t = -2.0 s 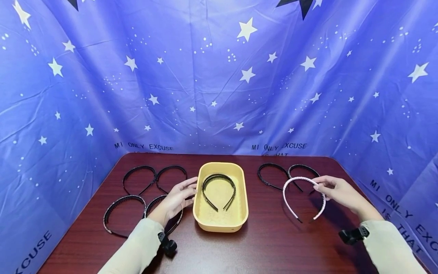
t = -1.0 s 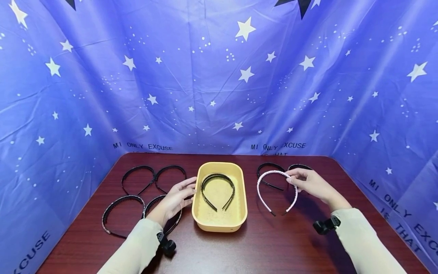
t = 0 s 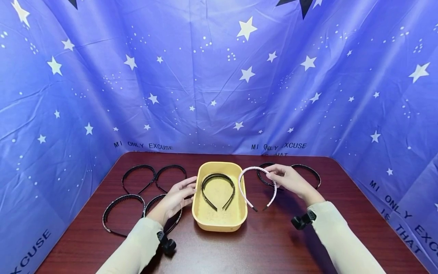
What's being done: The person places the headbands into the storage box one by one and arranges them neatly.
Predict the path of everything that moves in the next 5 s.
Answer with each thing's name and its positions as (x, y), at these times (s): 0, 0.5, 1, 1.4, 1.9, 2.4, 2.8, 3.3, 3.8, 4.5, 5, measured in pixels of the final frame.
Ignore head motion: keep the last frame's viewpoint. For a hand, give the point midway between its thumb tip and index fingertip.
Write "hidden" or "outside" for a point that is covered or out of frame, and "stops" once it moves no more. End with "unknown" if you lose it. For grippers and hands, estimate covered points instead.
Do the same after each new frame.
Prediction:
pale pink headband: (255, 168) (248, 167) (239, 165) (232, 163) (224, 162) (220, 164) (218, 166) (217, 167) (217, 169) stops
right hand: (269, 174) (262, 173) (253, 170) (245, 168) (237, 167) (233, 169) (233, 171) (233, 173) stops

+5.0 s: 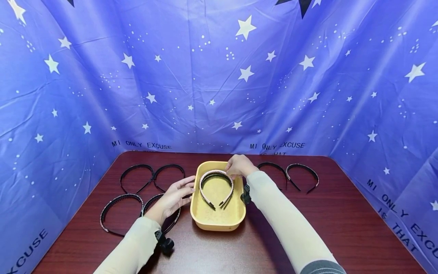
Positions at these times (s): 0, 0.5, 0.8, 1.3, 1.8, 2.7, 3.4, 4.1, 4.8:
right hand: (231, 174) (229, 172) (230, 170) (234, 168) (242, 164) (272, 160) (281, 162) (279, 166) (278, 170)

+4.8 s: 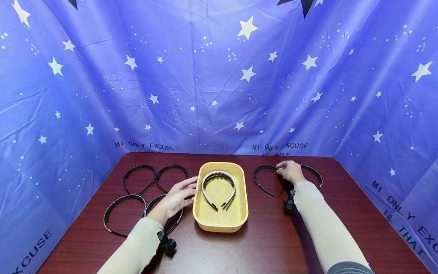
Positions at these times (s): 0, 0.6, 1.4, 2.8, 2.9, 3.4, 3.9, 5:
thin black toothed headband: (267, 166) (266, 163) (267, 162) (261, 154) (260, 153) (256, 151) (247, 153) (224, 164)
right hand: (281, 171) (283, 168) (284, 166) (279, 159) (277, 158) (273, 155) (264, 159) (239, 171)

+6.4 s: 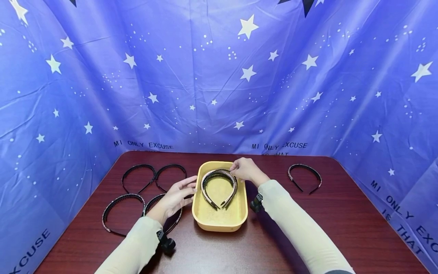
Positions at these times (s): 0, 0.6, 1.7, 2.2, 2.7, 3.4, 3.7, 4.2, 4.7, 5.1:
right hand: (233, 174) (234, 173) (233, 173) (234, 172) (240, 171) (258, 170) (271, 168) (290, 164) (305, 163) (314, 165)

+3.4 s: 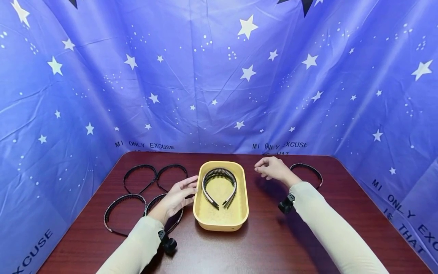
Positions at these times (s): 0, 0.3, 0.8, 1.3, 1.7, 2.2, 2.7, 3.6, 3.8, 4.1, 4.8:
black headband with pale decorations: (302, 164) (302, 164) (302, 164) (302, 164) (302, 164) (302, 164) (302, 164) (302, 164) (301, 164) (298, 163) (293, 162)
right hand: (259, 169) (272, 168) (291, 164) (306, 162) (314, 164) (321, 169) (323, 172) (324, 176) (322, 176) (321, 175) (315, 171)

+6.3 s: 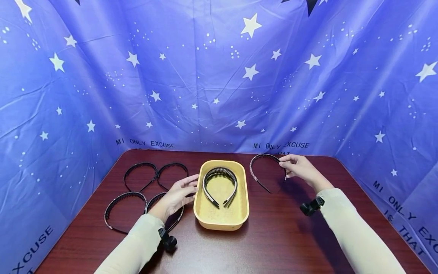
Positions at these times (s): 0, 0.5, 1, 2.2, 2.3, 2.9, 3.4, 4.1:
black headband with pale decorations: (265, 155) (252, 157) (238, 159) (224, 164) (223, 163) (222, 164) stops
right hand: (283, 163) (269, 164) (255, 167) (241, 173) (241, 172) stops

